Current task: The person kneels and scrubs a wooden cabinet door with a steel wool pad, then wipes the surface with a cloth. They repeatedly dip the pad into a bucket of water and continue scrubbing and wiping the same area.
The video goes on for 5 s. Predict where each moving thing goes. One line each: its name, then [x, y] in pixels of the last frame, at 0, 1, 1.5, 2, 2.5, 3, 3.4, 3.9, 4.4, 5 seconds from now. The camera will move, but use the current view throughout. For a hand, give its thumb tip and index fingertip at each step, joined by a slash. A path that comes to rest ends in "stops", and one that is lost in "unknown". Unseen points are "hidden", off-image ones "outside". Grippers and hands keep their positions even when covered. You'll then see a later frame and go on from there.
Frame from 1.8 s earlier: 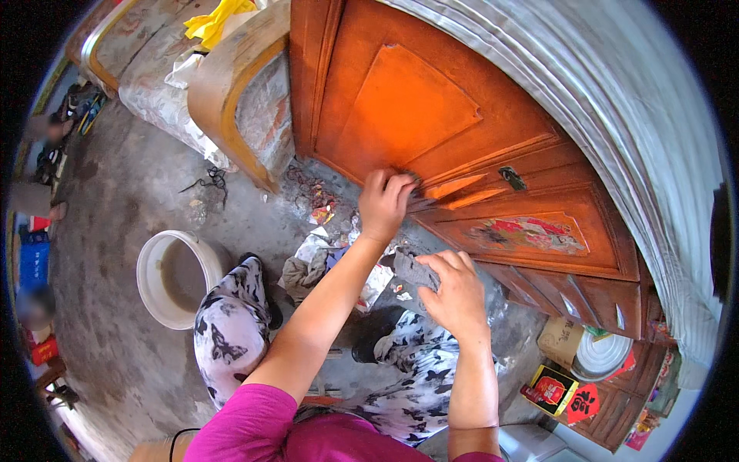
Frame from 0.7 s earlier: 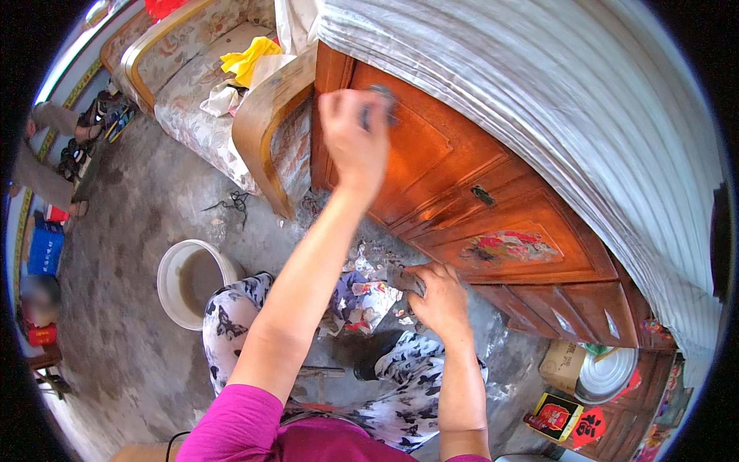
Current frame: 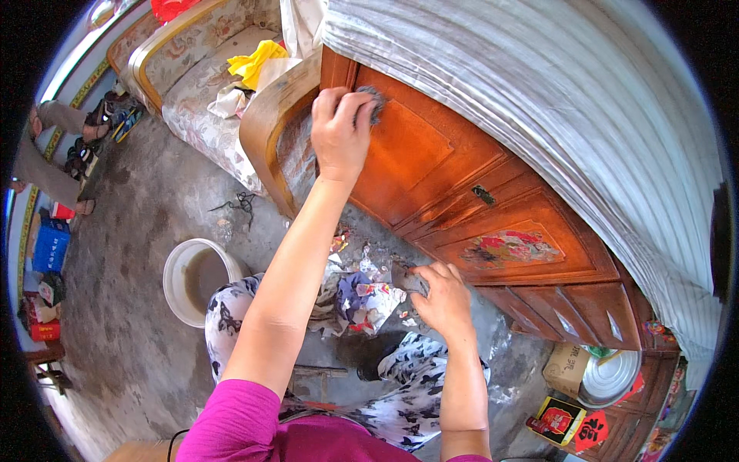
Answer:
steel wool pad: [368, 104] [365, 102] [455, 138] [514, 170] [486, 188] [488, 185] [490, 99] [480, 101] [467, 128] [529, 161]
grey cloth: [408, 278] [401, 283] [403, 283] [436, 273] [439, 271] [472, 263] [551, 217] [509, 179] [583, 248] [600, 277]
left hand: [368, 104]/[365, 100] [370, 92]/[361, 93] [465, 131]/[459, 126] [509, 181]/[510, 175] [489, 185]/[489, 181] [490, 176]/[498, 164] [493, 94]/[504, 82] [480, 97]/[487, 84] [480, 121]/[473, 108] [535, 167]/[540, 164]
right hand: [415, 294]/[416, 272] [411, 299]/[410, 275] [412, 302]/[411, 279] [434, 284]/[440, 262] [445, 287]/[451, 265] [476, 280]/[490, 261] [538, 222]/[560, 213] [509, 189]/[502, 171] [594, 255]/[612, 206] [618, 278]/[631, 216]

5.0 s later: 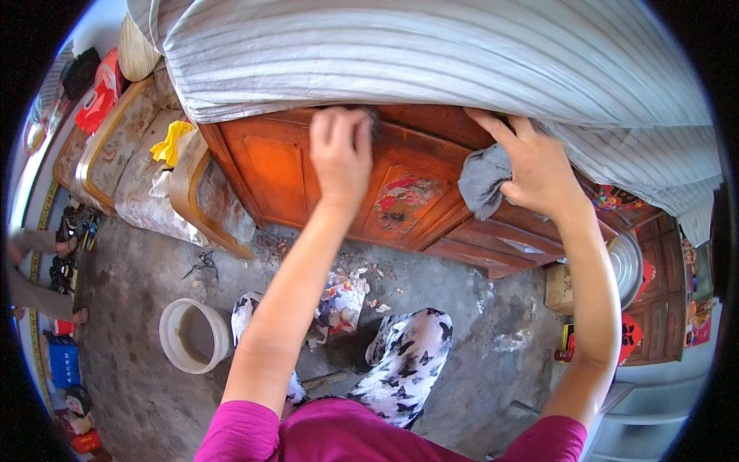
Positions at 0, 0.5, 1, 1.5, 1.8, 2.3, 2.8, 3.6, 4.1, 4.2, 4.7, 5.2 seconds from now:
steel wool pad: [363, 124] [341, 182] [328, 213] [255, 183] [280, 204] [297, 215] [310, 224] [331, 257] [385, 182] [386, 155] [376, 153] [356, 160]
grey cloth: [484, 179] [462, 173] [370, 145] [318, 144] [346, 145] [370, 152] [489, 191] [331, 215] [287, 204] [282, 208] [293, 216] [297, 219]
left hand: [373, 125]/[370, 121] [348, 184]/[333, 160] [334, 208]/[321, 168] [248, 165]/[216, 127] [267, 171]/[269, 146] [293, 179]/[280, 140] [308, 188]/[293, 150] [323, 217]/[321, 209] [271, 209]/[283, 196] [265, 206]/[282, 193] [279, 203]/[293, 197] [287, 203]/[300, 199]
right hand: [513, 172]/[477, 110] [490, 170]/[478, 149] [388, 156]/[376, 147] [333, 139]/[325, 134] [366, 147]/[346, 140] [380, 154]/[366, 149] [492, 193]/[487, 184] [326, 251]/[345, 233] [389, 178]/[406, 169] [381, 151]/[391, 139] [375, 154]/[374, 145] [368, 167]/[351, 158]

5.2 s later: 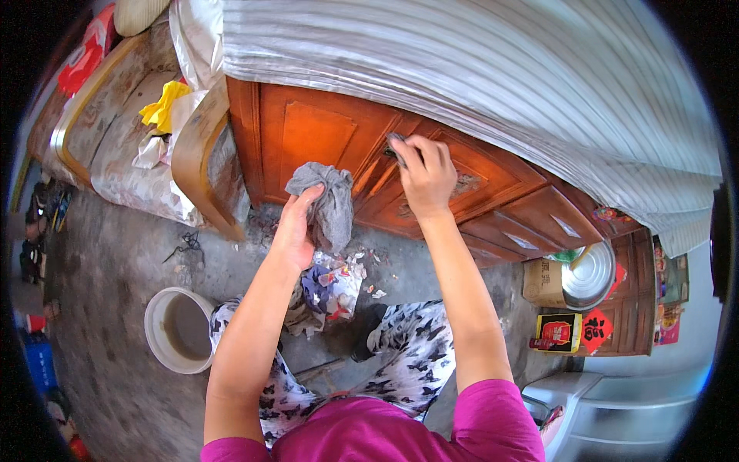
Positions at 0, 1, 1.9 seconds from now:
steel wool pad: [397, 147] [419, 180] [369, 195]
grey cloth: [326, 201] [335, 188] [326, 199]
left hand: [318, 184]/[328, 180] [341, 193]/[337, 172] [323, 190]/[326, 177]
right hand: [405, 155]/[396, 145] [419, 182]/[421, 174] [365, 186]/[369, 194]

